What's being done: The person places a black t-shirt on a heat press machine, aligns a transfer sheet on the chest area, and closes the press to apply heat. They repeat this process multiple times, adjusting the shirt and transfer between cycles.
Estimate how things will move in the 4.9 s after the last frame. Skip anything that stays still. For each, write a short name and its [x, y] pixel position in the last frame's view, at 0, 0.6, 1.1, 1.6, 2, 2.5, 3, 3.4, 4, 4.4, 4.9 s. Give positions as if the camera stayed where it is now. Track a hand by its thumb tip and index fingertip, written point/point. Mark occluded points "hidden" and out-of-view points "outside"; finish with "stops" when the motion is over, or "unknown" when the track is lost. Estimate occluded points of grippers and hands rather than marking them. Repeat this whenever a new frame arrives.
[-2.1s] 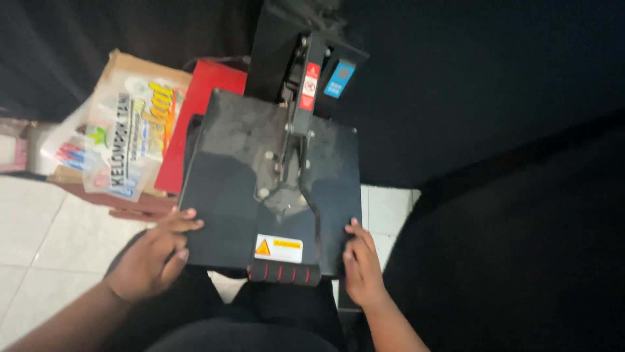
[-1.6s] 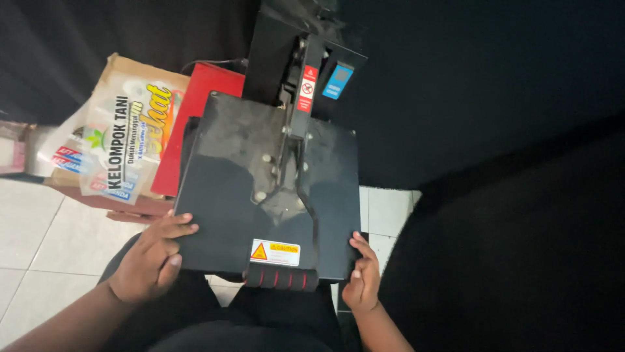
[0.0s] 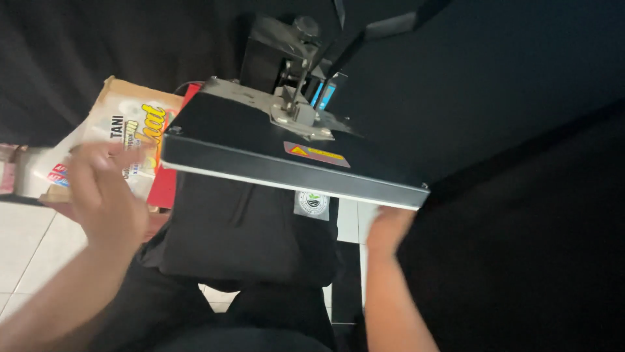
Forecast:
small round-logo transfer sheet: [312, 203] [311, 204] [229, 235] [215, 187] stops
left hand: [125, 147]/[139, 143] [226, 250]/[224, 220] [226, 236]/[221, 229] [208, 187]/[195, 168] [228, 215]/[220, 189] [231, 218]/[223, 192] [230, 219]/[224, 193] [263, 224]/[264, 206] [281, 205]/[280, 189] [292, 231]/[291, 207] [291, 232]/[290, 209]
right hand: [400, 201]/[393, 186] [315, 209]/[329, 207] [253, 248]/[260, 238] [295, 236]/[298, 225] [294, 237]/[297, 226] [295, 237]/[298, 227] [294, 237]/[293, 227] [285, 233]/[291, 226] [282, 236]/[283, 232] [342, 244]/[341, 242] [350, 253]/[355, 240]

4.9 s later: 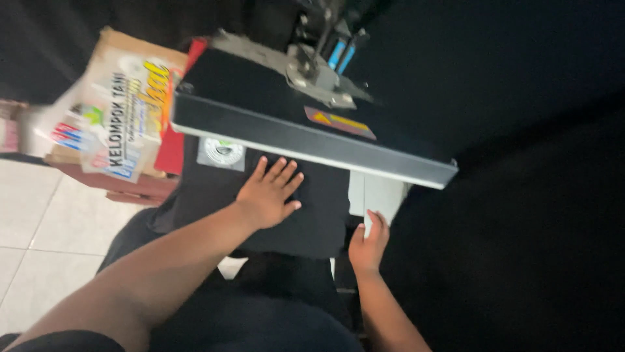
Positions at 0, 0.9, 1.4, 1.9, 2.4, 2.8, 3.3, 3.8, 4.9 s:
black heat press lid: [307, 114] [307, 114] [307, 114] [307, 114] [307, 114] [307, 114] [307, 114] [314, 114] [274, 154]
black t-shirt: [262, 205] [260, 201] [255, 197] [254, 196] [254, 194] [255, 198] [263, 198] [263, 198] hidden
left hand: [300, 201]/[298, 176] [271, 216]/[262, 179] [190, 204]/[177, 171] [161, 212]/[159, 210] [231, 243]/[233, 205] [180, 250]/[180, 209] [177, 251]/[187, 226] [205, 71]/[171, 109] [176, 217]/[157, 223]
right hand: [358, 224]/[363, 211] [284, 209]/[284, 185] [282, 210]/[282, 183] [239, 223]/[234, 192] [251, 237]/[251, 203] [325, 254]/[331, 227] [320, 247]/[317, 234] [441, 145]/[429, 171] [354, 237]/[359, 242]

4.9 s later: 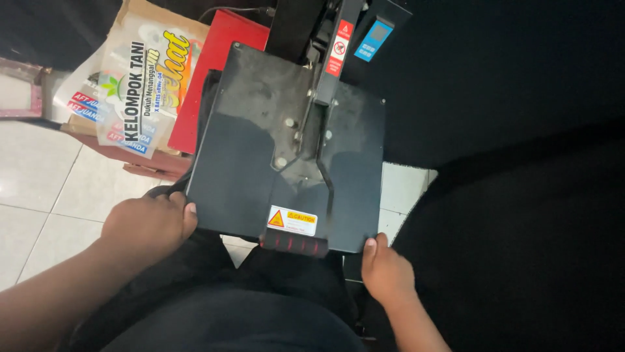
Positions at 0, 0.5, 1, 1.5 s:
left hand: [188, 208]/[169, 212] [208, 203]/[201, 171] [266, 188]/[258, 148] [271, 192]/[263, 147]
right hand: [370, 244]/[374, 248] [359, 229]/[376, 196] [325, 196]/[344, 165] [324, 196]/[340, 166]

